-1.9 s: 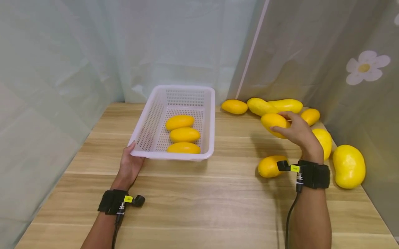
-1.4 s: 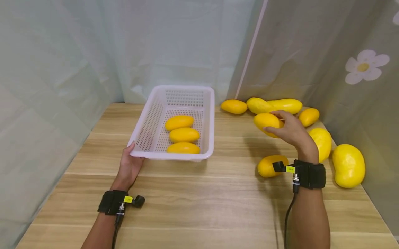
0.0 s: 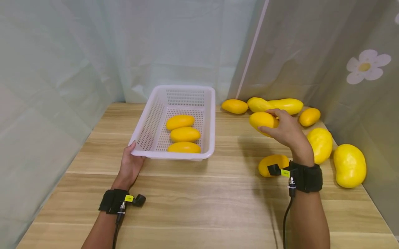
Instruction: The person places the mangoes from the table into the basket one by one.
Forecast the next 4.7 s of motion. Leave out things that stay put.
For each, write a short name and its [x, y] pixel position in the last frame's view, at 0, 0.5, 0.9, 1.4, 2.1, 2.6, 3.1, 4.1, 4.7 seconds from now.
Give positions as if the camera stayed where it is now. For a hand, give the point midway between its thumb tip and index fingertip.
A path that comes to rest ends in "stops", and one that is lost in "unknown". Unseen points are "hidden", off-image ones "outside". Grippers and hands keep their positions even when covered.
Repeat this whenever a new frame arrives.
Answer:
orange-yellow oval mango: [264, 122] [259, 122] [257, 122] [255, 122] [252, 121] [250, 121] [248, 122] [243, 124] [242, 124]
right hand: [257, 119] [252, 119] [250, 119] [249, 118] [245, 119] [244, 119] [241, 120] [236, 122] [234, 122]

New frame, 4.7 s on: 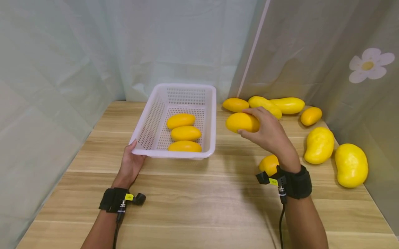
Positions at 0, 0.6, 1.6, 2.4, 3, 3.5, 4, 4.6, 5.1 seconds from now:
orange-yellow oval mango: [243, 123] [237, 125] [231, 126] [227, 126] [223, 127] [220, 129] [216, 129] [206, 131] [201, 136]
right hand: [235, 122] [230, 123] [223, 125] [221, 125] [216, 127] [212, 128] [208, 127] [197, 130] [189, 135]

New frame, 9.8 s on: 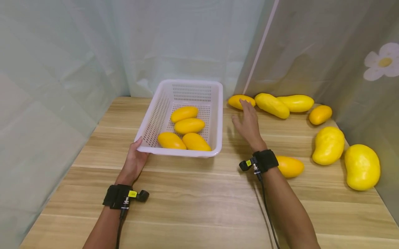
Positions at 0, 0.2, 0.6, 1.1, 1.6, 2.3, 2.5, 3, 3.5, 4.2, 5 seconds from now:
right hand: [230, 108] [230, 109] [230, 109] [232, 108] [237, 106] [235, 102] [234, 103] [233, 103] [230, 106] [234, 105] [238, 105]

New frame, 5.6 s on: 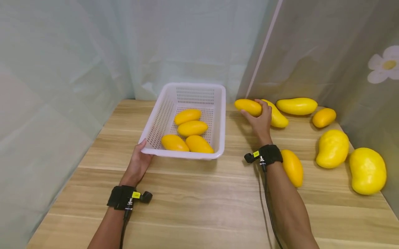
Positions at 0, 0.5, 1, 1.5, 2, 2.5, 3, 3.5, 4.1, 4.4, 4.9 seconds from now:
orange-yellow oval mango: [248, 107] [249, 105] [249, 103] [248, 100] [248, 99] [246, 96] [245, 95] [243, 94] [239, 94] [236, 95] [232, 96]
right hand: [243, 105] [244, 104] [243, 102] [242, 98] [242, 97] [241, 94] [239, 93] [238, 92] [234, 93] [230, 93] [227, 94]

